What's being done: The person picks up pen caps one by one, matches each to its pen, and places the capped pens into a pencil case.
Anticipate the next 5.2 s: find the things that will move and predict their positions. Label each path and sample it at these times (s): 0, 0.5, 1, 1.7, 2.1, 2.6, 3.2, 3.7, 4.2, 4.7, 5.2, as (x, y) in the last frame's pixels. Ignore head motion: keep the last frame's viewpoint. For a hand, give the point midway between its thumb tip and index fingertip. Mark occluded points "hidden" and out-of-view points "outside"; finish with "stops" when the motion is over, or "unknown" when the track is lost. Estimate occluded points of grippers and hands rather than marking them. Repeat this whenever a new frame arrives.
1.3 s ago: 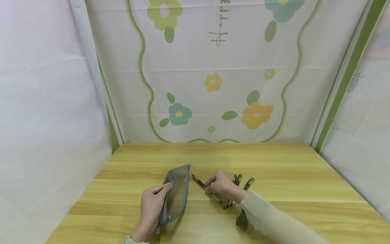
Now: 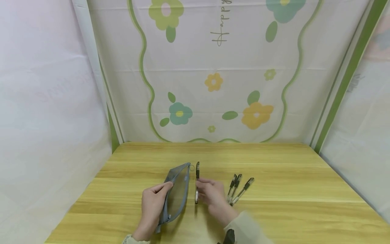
black capped gel pen: (197, 183) (189, 188) (186, 191) (179, 192) hidden hidden hidden hidden hidden hidden hidden
black capped gel pen: (230, 190) (230, 190) (230, 190) (230, 190) (230, 190) (230, 190) (229, 190) (225, 189) (217, 192) (216, 193) (214, 193)
right hand: (197, 183) (188, 189) (185, 190) (179, 192) (190, 189) (236, 171) (239, 168) (232, 165) (221, 169) (214, 181) (209, 185)

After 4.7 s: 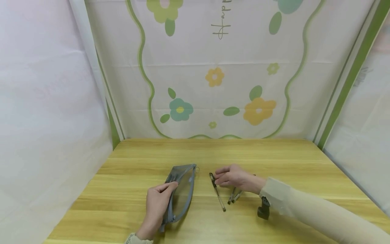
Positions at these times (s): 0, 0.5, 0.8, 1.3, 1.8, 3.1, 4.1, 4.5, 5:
black capped gel pen: (218, 192) (215, 192) (213, 194) (211, 195) (211, 195) (211, 194) (209, 194) (208, 191) (203, 186)
right hand: (216, 179) (211, 183) (210, 185) (210, 186) (208, 189) (208, 194) (207, 191) (208, 188) (204, 184)

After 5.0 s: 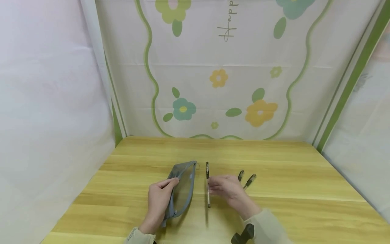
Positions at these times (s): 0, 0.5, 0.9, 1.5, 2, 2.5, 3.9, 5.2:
black capped gel pen: (208, 184) (190, 191) (180, 193) stops
black capped gel pen: (238, 181) (238, 181) (238, 181) (238, 181) (238, 181) (236, 186) (225, 187) (227, 180)
right hand: (207, 182) (190, 189) (186, 187) (220, 174) (242, 165) (242, 171) (220, 184) (220, 176)

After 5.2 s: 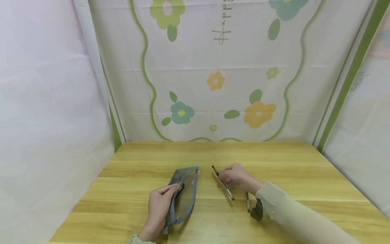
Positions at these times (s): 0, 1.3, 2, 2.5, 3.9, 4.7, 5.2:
black capped gel pen: (223, 183) (195, 195) (184, 200) (180, 196) hidden (181, 195) (180, 195)
black capped gel pen: (248, 197) (248, 197) (248, 197) (248, 197) (251, 191) (251, 189) (247, 183)
right hand: (219, 179) (194, 188) (190, 191) (207, 184) (243, 185) (245, 184) (242, 176)

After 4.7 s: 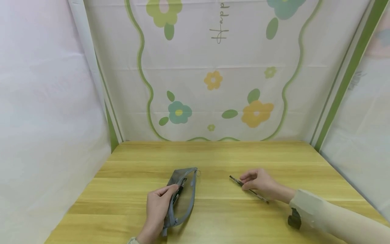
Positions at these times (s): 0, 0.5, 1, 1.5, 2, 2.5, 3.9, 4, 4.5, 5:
black capped gel pen: (249, 190) (245, 184) (228, 190) (210, 200) (202, 199) (194, 197) (185, 200) stops
right hand: (242, 185) (240, 177) (225, 181) (209, 192) (203, 191) (195, 190) (194, 191) (194, 191) (198, 195) (226, 190)

